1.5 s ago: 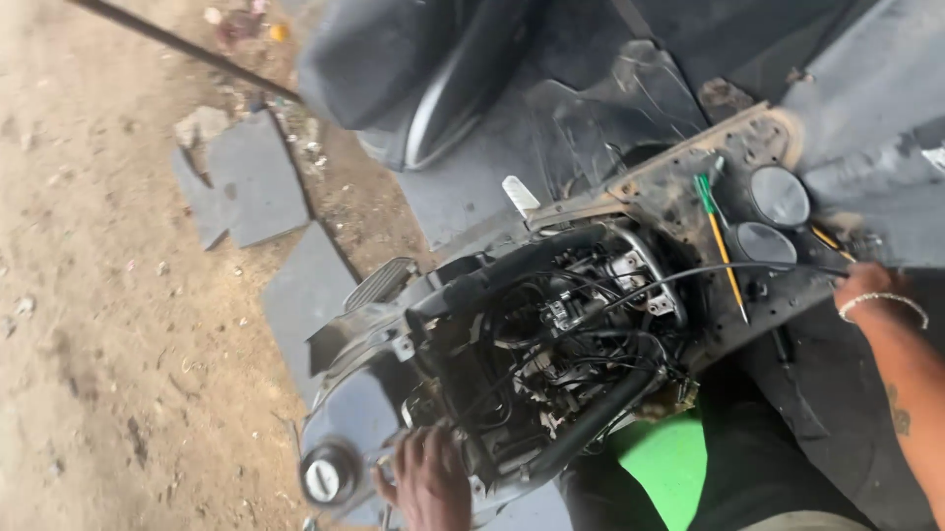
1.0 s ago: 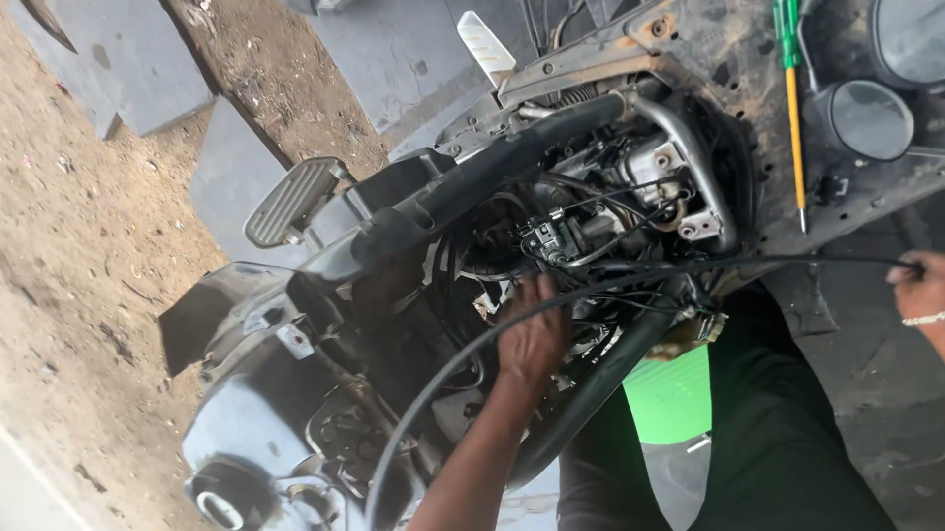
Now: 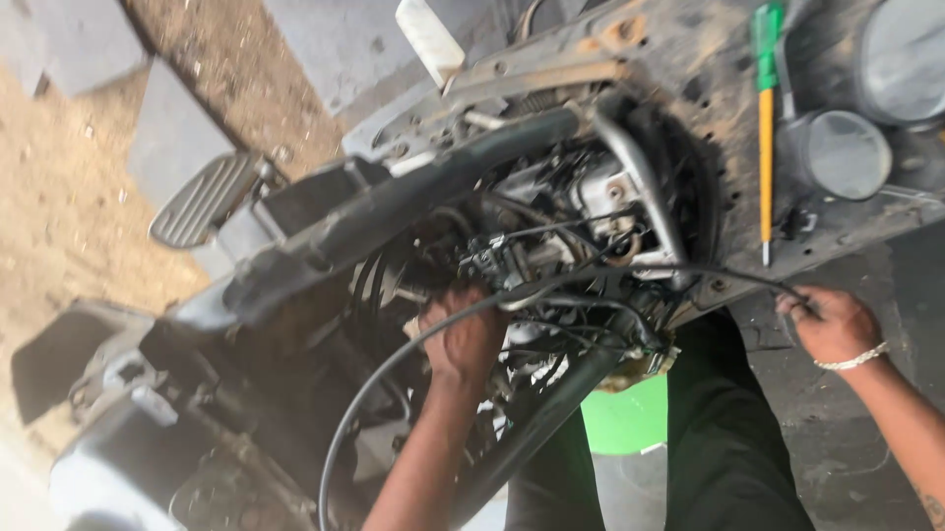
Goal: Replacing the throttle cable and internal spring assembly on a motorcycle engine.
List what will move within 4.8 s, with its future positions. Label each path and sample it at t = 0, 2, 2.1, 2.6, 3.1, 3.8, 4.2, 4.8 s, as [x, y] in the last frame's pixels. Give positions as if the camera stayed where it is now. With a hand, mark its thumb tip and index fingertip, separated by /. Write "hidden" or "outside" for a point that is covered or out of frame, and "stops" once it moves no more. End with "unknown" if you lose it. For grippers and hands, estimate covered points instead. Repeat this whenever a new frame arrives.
long black throttle cable: [524, 291] [417, 115] [422, 174] [489, 196] stops
black cable with curved metal elbow: [558, 280] [558, 280] [558, 280] [558, 280] [558, 280] [562, 285] [545, 261] [555, 315]
left hand: [509, 301]/[479, 319] [492, 310]/[492, 286] [492, 307]/[483, 279] [492, 306]/[483, 281] [491, 306]/[483, 282] [490, 302]/[497, 283] [490, 302]/[485, 284] [472, 304]/[488, 297]
right hand: [782, 310]/[791, 303] [763, 108]/[766, 96] [757, 122]/[758, 108] [751, 171]/[770, 147] [594, 369]/[592, 349] [617, 245]/[607, 252] [585, 233]/[585, 230] [617, 267]/[598, 257]

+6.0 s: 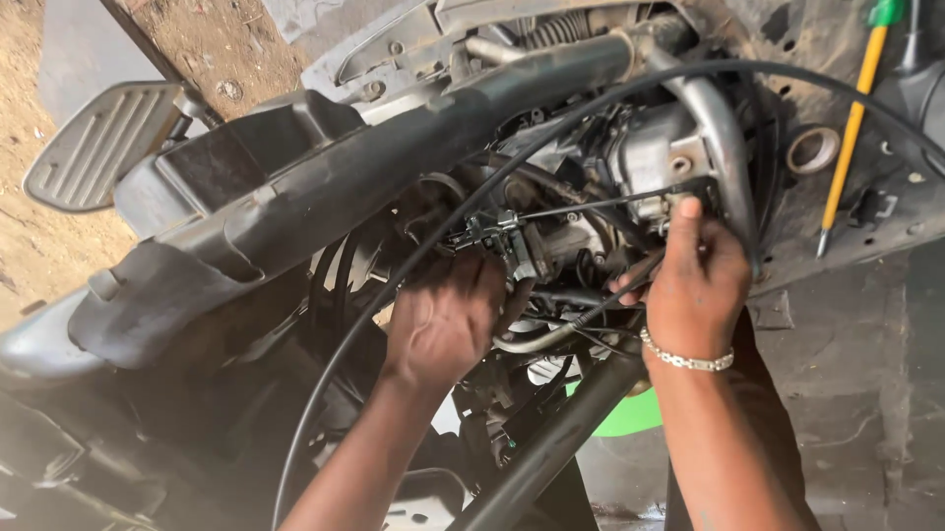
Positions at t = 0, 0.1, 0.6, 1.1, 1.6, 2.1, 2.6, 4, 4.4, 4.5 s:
black cable with curved metal elbow: [591, 314] [585, 313] [594, 323] [596, 319] [584, 302] [630, 285] [536, 341] [569, 331] [577, 345] [578, 343]
left hand: [488, 291]/[491, 269] [475, 293]/[482, 264] [518, 295]/[500, 288] [497, 302]/[505, 282] [499, 303]/[510, 278] [589, 305]/[590, 254] [735, 208]/[710, 194] [725, 207]/[707, 213] [706, 219]/[700, 214] [705, 218]/[697, 218]
right hand: [693, 198]/[661, 231] [676, 201]/[657, 225] [681, 221]/[681, 218] [704, 208]/[689, 214] [685, 186]/[674, 198] [684, 227]/[675, 209] [766, 183]/[764, 163] [741, 154]/[735, 164] [741, 147]/[732, 157] [737, 147]/[730, 159]

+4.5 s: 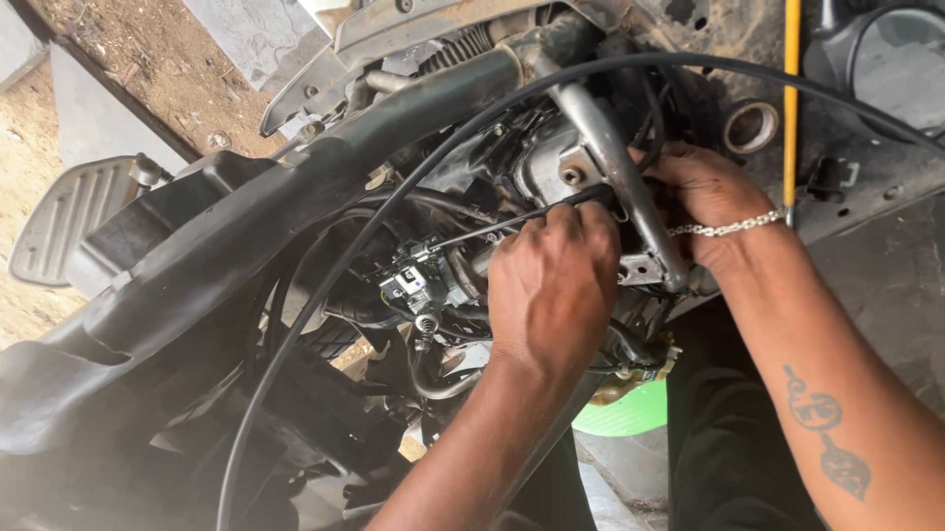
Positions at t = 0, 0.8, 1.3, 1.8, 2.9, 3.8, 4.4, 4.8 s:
black cable with curved metal elbow: [472, 379] [483, 381] [524, 333] [407, 399] [417, 388] [637, 400] [667, 429] [680, 419]
coil spring with metal cap: hidden hidden hidden hidden hidden [514, 492] [579, 511] [621, 522]
cylindrical throttle slide with needle: hidden hidden hidden hidden hidden [447, 460] [533, 519] [553, 504]
left hand: [587, 238]/[583, 238] [615, 246]/[608, 243] [453, 387]/[443, 306] [421, 370]/[390, 318] [430, 323]/[401, 285] [460, 436]/[424, 395] [518, 523]/[517, 486] [536, 485]/[542, 487]
right hand: [636, 153]/[636, 165] [661, 147]/[656, 168] [691, 222]/[697, 207] [415, 416]/[451, 396] [430, 402]/[437, 370] [601, 519]/[611, 500] [598, 511]/[586, 492] [648, 509]/[639, 465]

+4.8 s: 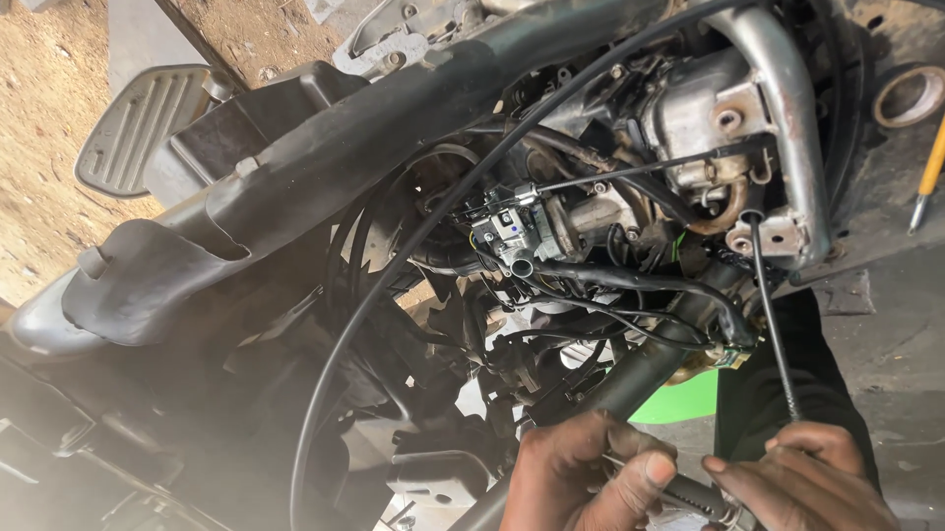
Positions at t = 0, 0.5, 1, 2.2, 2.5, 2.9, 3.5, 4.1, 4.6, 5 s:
black cable with curved metal elbow: [794, 416] [808, 428] [784, 424] [775, 389] [779, 405] [751, 403] [778, 413] [798, 414] [775, 420] [783, 436]
coil spring with metal cap: [731, 516] [733, 514] [735, 512] [723, 482] [715, 488] [692, 489] [685, 489] [677, 489] [653, 461] [646, 475]
cylindrical throttle slide with needle: [679, 488] [701, 507] [694, 470] [680, 477] [678, 461] [645, 458] [659, 455] [646, 434] [612, 382] [574, 380]
left hand: [666, 467]/[659, 469] [686, 505]/[682, 480] [700, 483]/[717, 461] [692, 493]/[705, 459] [693, 481]/[700, 455] [661, 480]/[671, 456] [689, 482]/[678, 455] [647, 444]/[656, 418] [597, 375]/[620, 355] [558, 360]/[571, 345]
right hand: [740, 505]/[730, 458] [790, 523]/[760, 484] [766, 494]/[764, 477] [768, 439]/[762, 433] [728, 478]/[738, 460] [734, 494]/[732, 423] [690, 501]/[684, 441] [694, 484]/[680, 442] [699, 483]/[680, 438] [758, 496]/[749, 462]

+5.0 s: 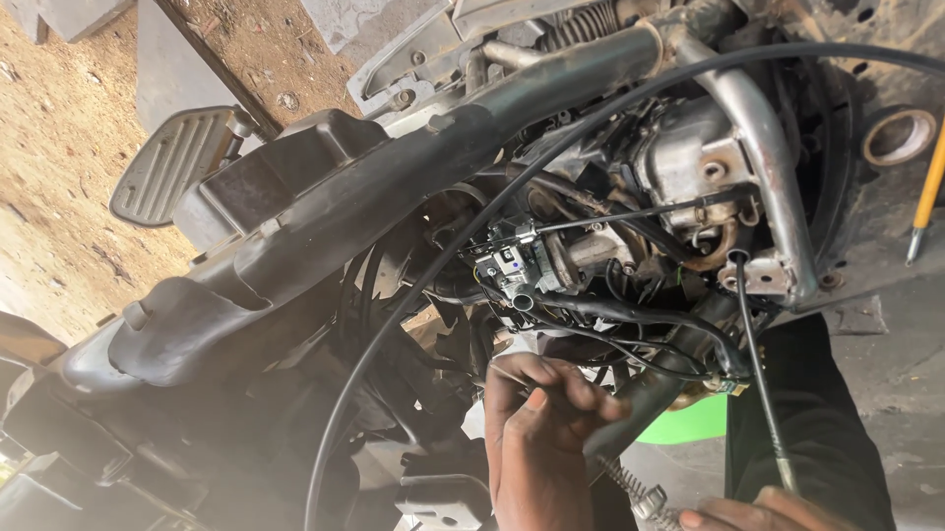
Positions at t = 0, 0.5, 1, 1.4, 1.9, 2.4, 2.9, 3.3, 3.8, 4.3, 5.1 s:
black cable with curved metal elbow: [781, 457] [794, 461] [803, 456] [756, 435] [737, 445] [679, 422] [679, 420] [682, 424] [705, 410] [764, 307] [742, 422]
coil spring with metal cap: [639, 496] [663, 504] [601, 433] [672, 482] [682, 502] [712, 476] [708, 476] [715, 486] [755, 471] [912, 409] outside
cylindrical throttle slide with needle: [558, 407] [606, 491] [624, 491] [636, 491] [629, 478] [621, 464] [633, 458] hidden hidden hidden outside
left hand: [543, 388]/[557, 374] [661, 496]/[656, 477] [585, 408]/[599, 413] [700, 492]/[684, 472] [698, 504]/[672, 473] [695, 479]/[682, 454] [693, 472]/[688, 449] [695, 468]/[687, 456] [734, 490]/[716, 433] [851, 420]/[848, 366] outside
right hand: [757, 517]/[748, 483] [825, 527]/[822, 501] [770, 522]/[771, 502] [717, 512]/[711, 456] [726, 518]/[701, 454] [710, 511]/[716, 441] [707, 509]/[706, 442] [719, 509]/[715, 443] [766, 512]/[749, 439] [898, 438]/[889, 367] outside

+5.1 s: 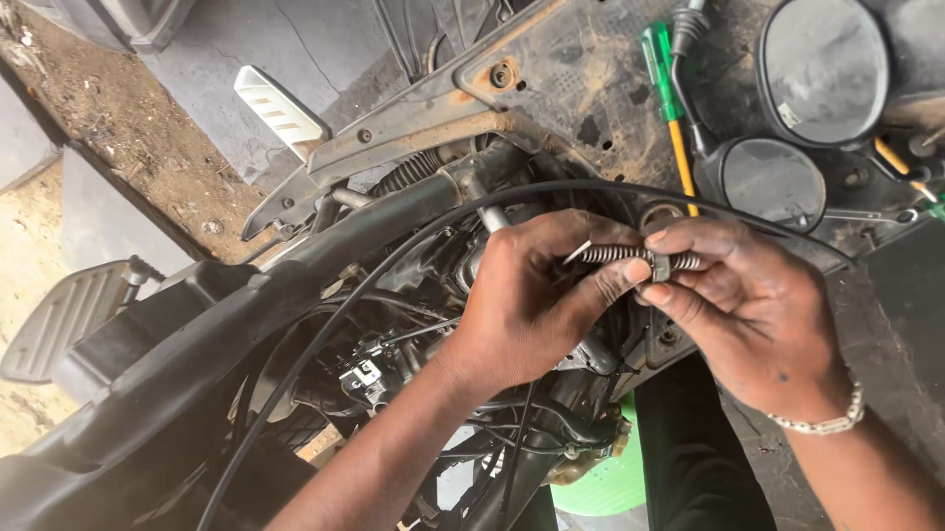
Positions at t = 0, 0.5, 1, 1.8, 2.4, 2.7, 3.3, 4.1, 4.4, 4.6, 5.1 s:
coil spring with metal cap: [647, 261] [599, 356] [567, 420] [678, 316] [659, 316] [650, 315] [632, 314] outside [679, 489] hidden hidden
cylindrical throttle slide with needle: [571, 258] [547, 357] hidden hidden hidden hidden [642, 117] stops
left hand: [646, 280]/[634, 243] [590, 327]/[557, 367] [542, 389]/[563, 446] [670, 278]/[652, 333] [618, 89]/[615, 69] [627, 114]/[630, 87] [639, 346]/[638, 302] outside unknown
right hand: [658, 294]/[662, 245] [616, 378]/[614, 325] [574, 450]/[581, 434] [671, 323]/[696, 303] [654, 126]/[672, 118] [694, 134]/[704, 113] [666, 306]/[653, 293] [727, 525]/[709, 495] [741, 481]/[733, 467] [809, 376]/[812, 372] [719, 313]/[723, 305]

